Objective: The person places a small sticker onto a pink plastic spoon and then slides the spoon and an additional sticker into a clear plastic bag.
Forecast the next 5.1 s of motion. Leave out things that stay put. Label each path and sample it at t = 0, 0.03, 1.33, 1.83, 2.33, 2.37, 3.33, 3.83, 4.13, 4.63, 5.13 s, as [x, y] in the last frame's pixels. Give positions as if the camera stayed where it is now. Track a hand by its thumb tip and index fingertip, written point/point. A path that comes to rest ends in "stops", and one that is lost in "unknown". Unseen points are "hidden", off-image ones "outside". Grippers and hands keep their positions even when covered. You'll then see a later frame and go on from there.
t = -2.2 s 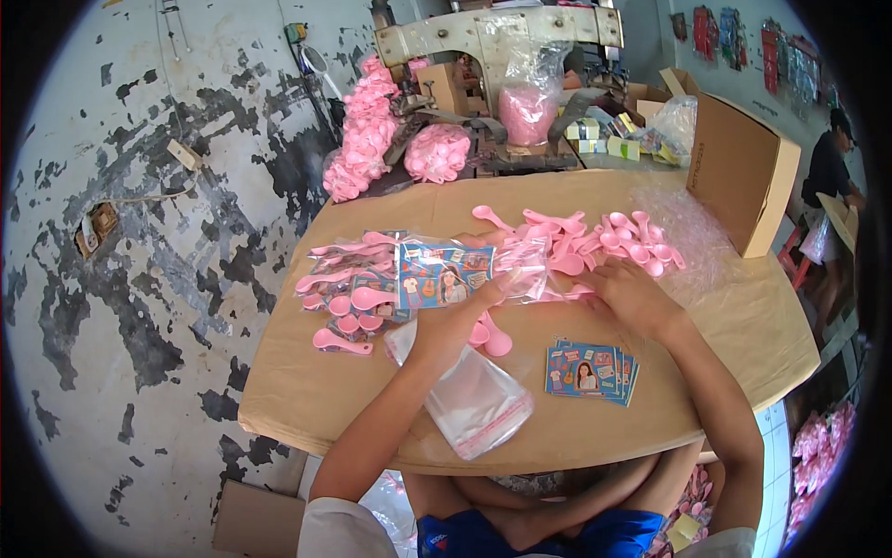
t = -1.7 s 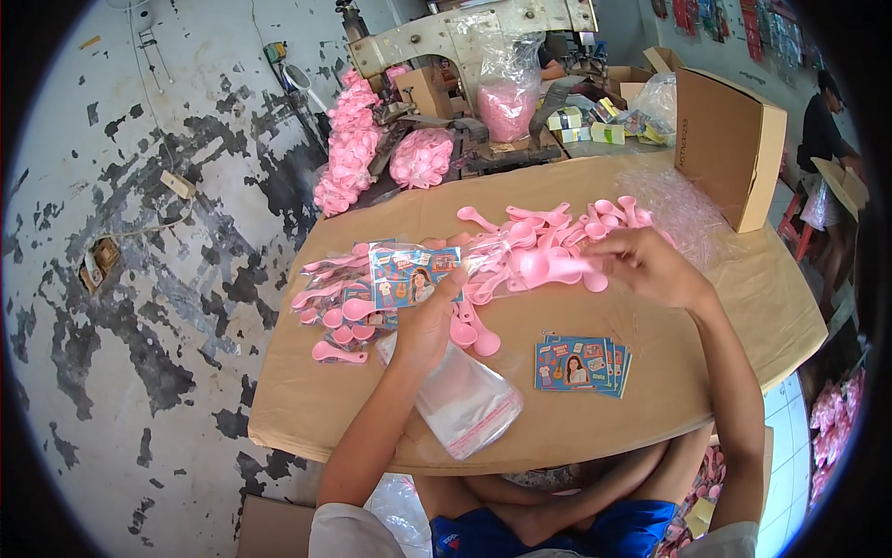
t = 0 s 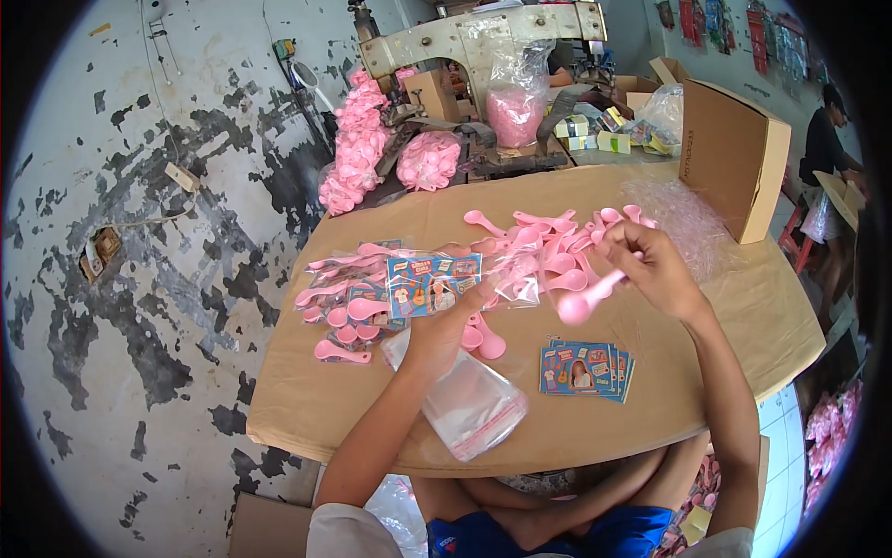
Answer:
clear plastic bag: [463, 283] [464, 284] [474, 290] [520, 263] [580, 278] [577, 281] [553, 351] [551, 327] stops
blue sticker card with yellow back: [433, 285] [435, 285] [437, 289] [483, 274] [589, 303] [586, 308] [551, 374] [553, 351] stops
pink plastic spoon: [592, 296] [600, 310] [525, 290] [547, 259] [570, 278] [570, 283] [542, 325] [535, 299] [543, 307] stops
left hand: [489, 279]/[468, 248] [488, 278]/[467, 248] [494, 275]/[480, 252] [489, 275]/[497, 248] [574, 308]/[560, 254] [582, 311]/[571, 257] [534, 289]/[547, 274] [520, 268]/[538, 256] [536, 281]/[552, 278] stops
right hand: [605, 251]/[597, 244] [600, 256]/[594, 249] [570, 264]/[555, 267] [593, 228]/[594, 229] [577, 232]/[582, 238] [573, 239]/[576, 245] [552, 282]/[548, 263] [690, 183]/[687, 184] [677, 199]/[673, 187] [569, 291]/[557, 279] [566, 295]/[553, 284]

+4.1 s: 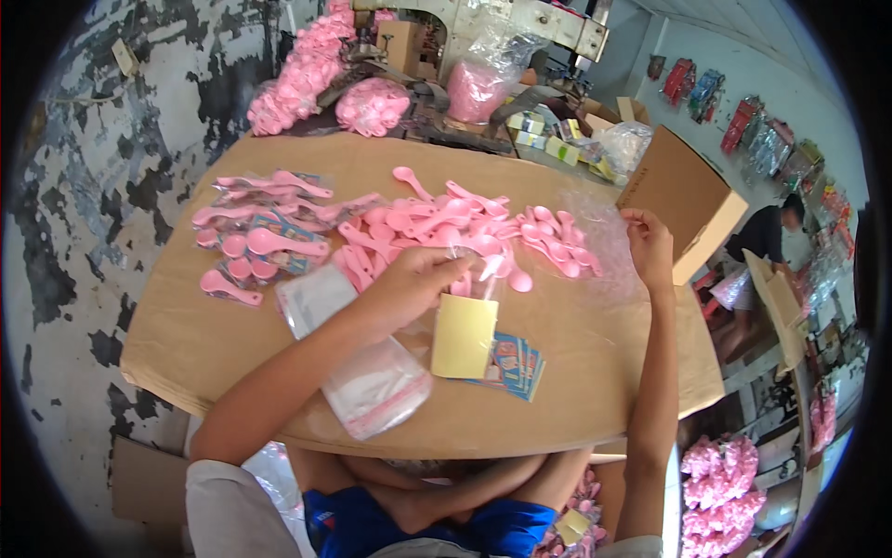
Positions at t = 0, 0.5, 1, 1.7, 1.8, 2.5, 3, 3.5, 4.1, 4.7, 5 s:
clear plastic bag: [468, 315] [473, 311] [466, 312] [476, 327] [475, 317] [291, 204] stops
blue sticker card with yellow back: [464, 338] [468, 333] [462, 335] [475, 338] [475, 330] [297, 202] stops
pink plastic spoon: [461, 283] [468, 282] [461, 280] [470, 280] [465, 269] [289, 201] stops
clear plastic bag: hidden hidden hidden [363, 353] [363, 353] [364, 375] [370, 372] [433, 252] [388, 207] [381, 213] [399, 207]
blue sticker card with yellow back: [505, 360] [505, 360] [505, 360] [505, 360] [505, 360] [505, 360] [505, 360] [505, 360] [490, 314] [470, 269] [464, 264]
left hand: [467, 255]/[480, 256] [472, 255]/[484, 257] [466, 258]/[477, 256] [462, 278]/[455, 278] [467, 281]/[453, 267] [377, 356]/[372, 352] [383, 372]/[370, 376] [455, 268]/[459, 265] [429, 219]/[436, 216] [443, 225]/[445, 216] [463, 254]/[467, 244]
right hand: [617, 221]/[616, 209] [500, 274]/[489, 259] [496, 277]/[483, 263] [525, 289]/[510, 287] [533, 279]/[514, 279] [414, 337]/[428, 345] [423, 338]/[427, 335] [482, 337]/[486, 304] [495, 324]/[511, 306] [474, 277]/[465, 270] [477, 279]/[465, 267]

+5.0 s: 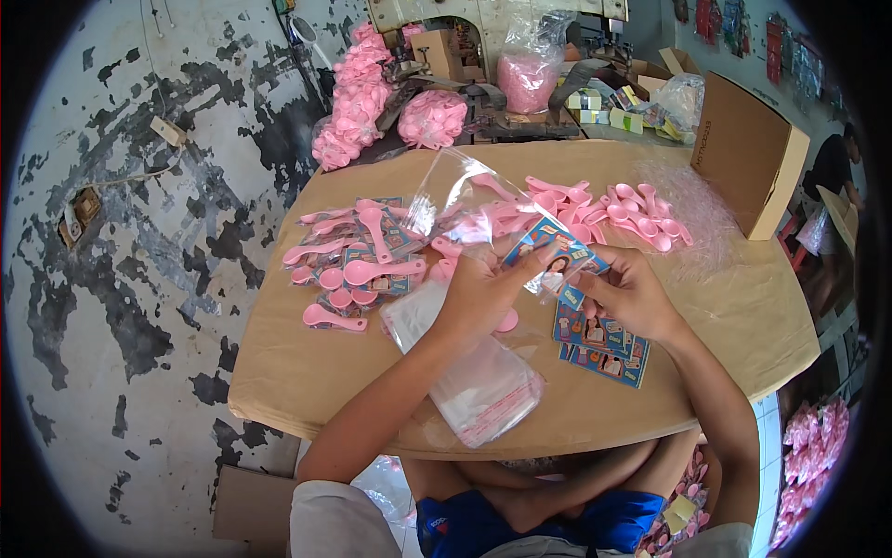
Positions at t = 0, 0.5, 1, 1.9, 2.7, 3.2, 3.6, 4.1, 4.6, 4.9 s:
clear plastic bag: [481, 216] [518, 259] [432, 214] [419, 222] [474, 238] [600, 274] [588, 312] [572, 328] [570, 323] [554, 316]
blue sticker card with yellow back: [555, 261] [499, 251] [400, 208] [380, 215] [438, 240] [592, 301] [583, 347] [566, 361] [549, 355] [549, 344]
pink plastic spoon: hidden hidden [477, 251] [520, 209] [539, 244] [602, 264] [586, 292] [571, 305] [571, 306] [556, 287]
left hand: [553, 250]/[555, 239] [540, 251]/[547, 208] [458, 200]/[449, 175] [459, 203]/[455, 174] [501, 220]/[530, 215] [575, 292]/[561, 231] [573, 295]/[585, 279] [548, 275]/[542, 230] [557, 267]/[570, 228] [531, 247]/[543, 226]
right hand: [571, 273]/[557, 262] [541, 257]/[535, 264] [507, 276]/[483, 264] [572, 197]/[542, 217] [565, 227]/[554, 225] [609, 196]/[608, 206] [583, 220]/[577, 199] [566, 252]/[562, 230] [595, 235]/[604, 224] [709, 194]/[707, 187]

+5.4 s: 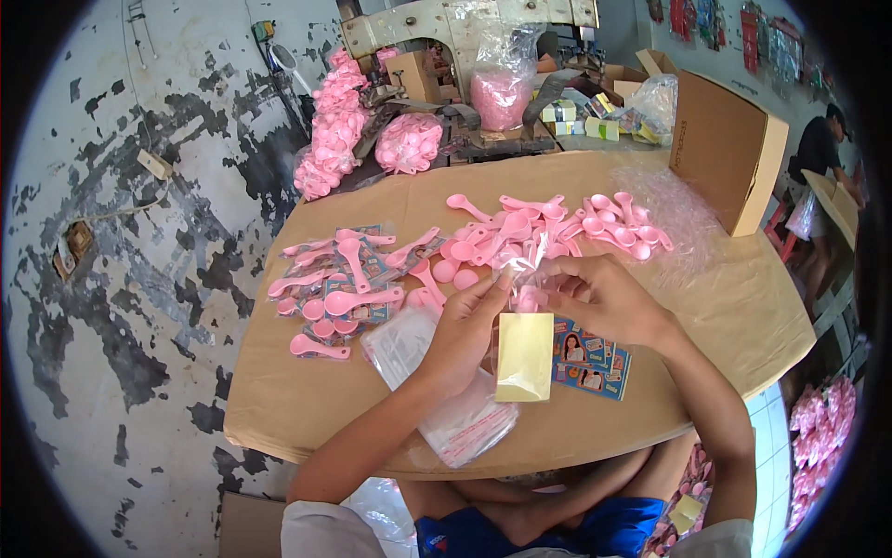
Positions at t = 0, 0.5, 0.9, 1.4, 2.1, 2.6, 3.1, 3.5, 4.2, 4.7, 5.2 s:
clear plastic bag: [524, 324] [517, 333] [515, 318] [517, 318] [515, 319] [516, 322] [518, 319] [522, 329] [527, 342] [527, 347] [510, 325]
blue sticker card with yellow back: [524, 357] [510, 355] [508, 345] [510, 347] [507, 347] [509, 349] [513, 347] [516, 354] [524, 356] [525, 359] [510, 336]
pink plastic spoon: [527, 300] [521, 301] [514, 293] [516, 292] [513, 293] [516, 294] [519, 292] [525, 300] [529, 301] [535, 303] [518, 276]
left hand: [507, 272]/[529, 271] [497, 260]/[520, 260] [486, 255]/[510, 254] [487, 255]/[510, 247] [486, 256]/[509, 250] [489, 259]/[508, 246] [492, 258]/[512, 245] [500, 269]/[519, 252] [503, 291]/[513, 284] [495, 295]/[509, 301] [499, 293]/[489, 267]
right hand: [550, 295]/[545, 277] [579, 295]/[563, 277] [654, 268]/[645, 259] [664, 275]/[648, 270] [651, 281]/[643, 274] [655, 279]/[643, 276] [663, 290]/[645, 266] [536, 317]/[524, 292] [561, 296]/[538, 287] [573, 303]/[554, 307] [573, 294]/[557, 296]

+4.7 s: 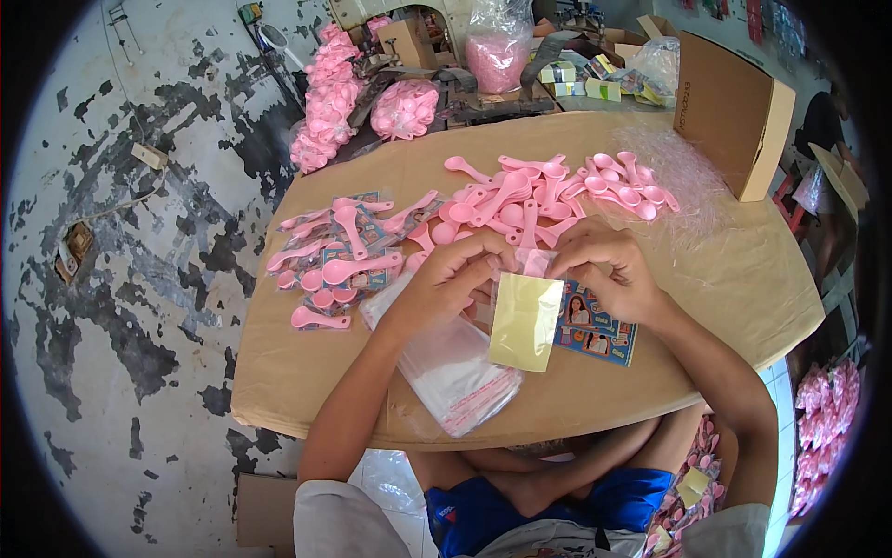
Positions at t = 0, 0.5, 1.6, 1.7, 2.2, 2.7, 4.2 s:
clear plastic bag: [527, 310] [512, 285] [380, 247] stops
blue sticker card with yellow back: [525, 322] [512, 296] [376, 242] stops
pink plastic spoon: [535, 264] [518, 235] [378, 244] stops
clear plastic bag: [446, 365] [446, 365] [447, 336] [468, 252] [424, 222] [379, 220] [419, 254]
blue sticker card with yellow back: [581, 307] [581, 307] [581, 307] [581, 307] [572, 294] [543, 219] [408, 249]
left hand: [493, 257]/[508, 262] [496, 253]/[485, 227] [475, 332]/[485, 322] [507, 260]/[521, 239] [487, 231]/[492, 220] [449, 210]/[456, 207] [468, 248]/[457, 202]
right hand: [575, 263]/[555, 268] [575, 253]/[557, 256] [528, 258]/[522, 252] [528, 263]/[516, 243] [591, 310]/[582, 274] [555, 228]/[545, 232] [512, 230]/[490, 242]

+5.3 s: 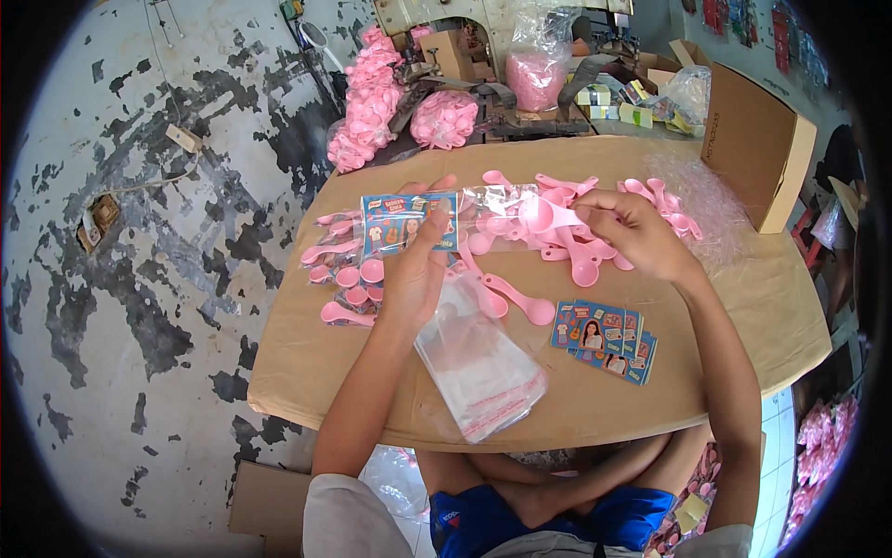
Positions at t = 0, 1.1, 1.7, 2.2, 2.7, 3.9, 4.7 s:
clear plastic bag: [446, 219] [455, 230] [485, 235] [595, 257] [590, 310] [585, 316] [582, 314]
blue sticker card with yellow back: [408, 223] [421, 232] [444, 234] [588, 278] [602, 330] [588, 331] [584, 317]
pink plastic spoon: [555, 216] [559, 192] [527, 243] [596, 250] [587, 286] [586, 284] [586, 273]
left hand: [443, 208]/[426, 178] [461, 216]/[441, 198] [457, 219]/[460, 194] [563, 269]/[551, 215] [569, 263]/[580, 262] [571, 264]/[585, 271] [565, 265]/[575, 266]
right hand: [586, 219]/[574, 218] [569, 213]/[557, 231] [563, 234]/[540, 225] [610, 201]/[616, 212] [603, 247]/[592, 219] [701, 205]/[689, 188] [614, 276]/[597, 267]

